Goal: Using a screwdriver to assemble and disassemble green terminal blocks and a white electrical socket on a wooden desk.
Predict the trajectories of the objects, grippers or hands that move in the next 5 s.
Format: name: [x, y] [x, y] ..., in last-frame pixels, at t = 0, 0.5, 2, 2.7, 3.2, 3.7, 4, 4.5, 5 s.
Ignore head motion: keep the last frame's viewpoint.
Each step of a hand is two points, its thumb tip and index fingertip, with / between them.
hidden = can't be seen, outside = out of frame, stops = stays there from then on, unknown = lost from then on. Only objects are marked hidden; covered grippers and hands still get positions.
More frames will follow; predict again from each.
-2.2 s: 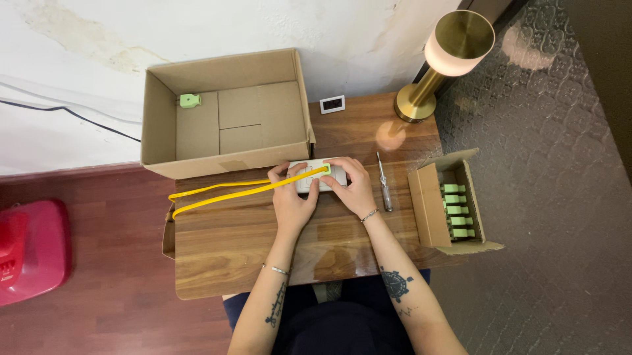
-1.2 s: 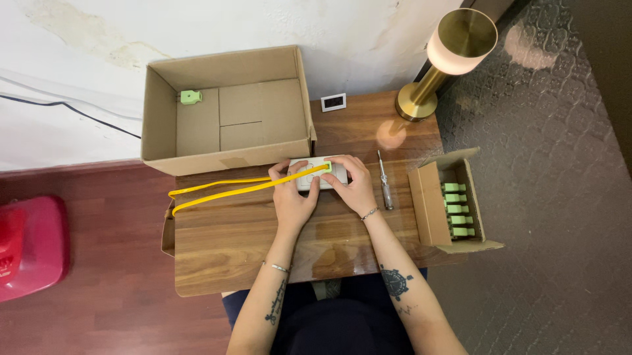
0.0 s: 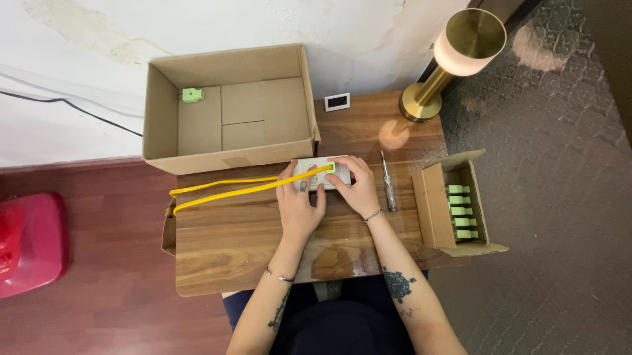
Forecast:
left hand: [317, 184]/[311, 167] [316, 183]/[312, 165] [316, 182]/[309, 161] [311, 175]/[301, 159] stops

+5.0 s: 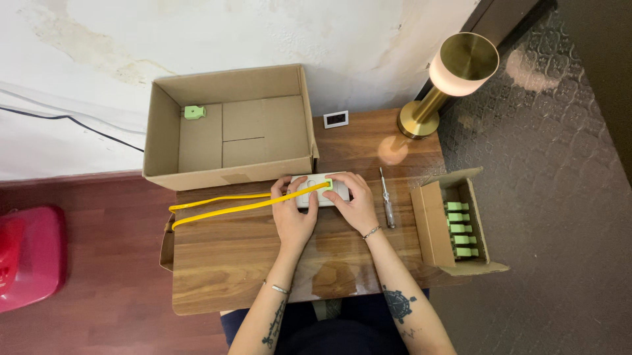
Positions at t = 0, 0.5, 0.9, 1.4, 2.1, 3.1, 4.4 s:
left hand: [311, 192]/[302, 177] [321, 195]/[310, 175] [321, 195]/[309, 174] [321, 196]/[310, 175] stops

